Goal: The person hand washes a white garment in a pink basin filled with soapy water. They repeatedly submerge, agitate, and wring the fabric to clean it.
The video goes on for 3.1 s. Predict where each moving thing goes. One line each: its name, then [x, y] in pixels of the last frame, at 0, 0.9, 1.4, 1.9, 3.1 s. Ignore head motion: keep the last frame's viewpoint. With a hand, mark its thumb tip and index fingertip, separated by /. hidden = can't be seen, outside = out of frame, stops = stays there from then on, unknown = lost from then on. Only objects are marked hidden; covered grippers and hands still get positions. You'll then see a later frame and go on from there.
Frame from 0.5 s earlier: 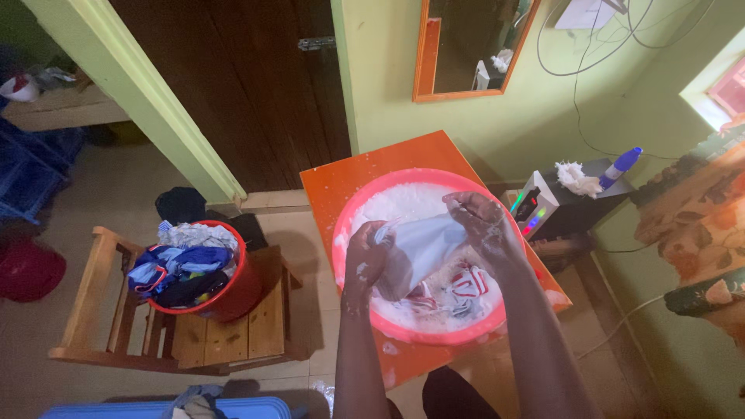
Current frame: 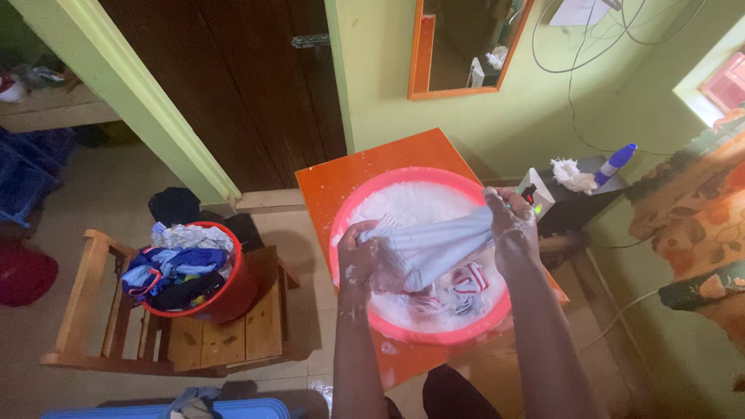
white garment: [428, 248] [414, 236] [420, 233] [427, 237] [450, 238]
left hand: [374, 243]/[375, 224] [401, 225]/[403, 203] [424, 229]/[412, 186] [406, 206]/[412, 215] [419, 219]/[410, 225]
right hand: [487, 194]/[486, 195] [444, 213]/[441, 207] [434, 202]/[433, 200] [429, 200]/[430, 203] [468, 187]/[464, 187]

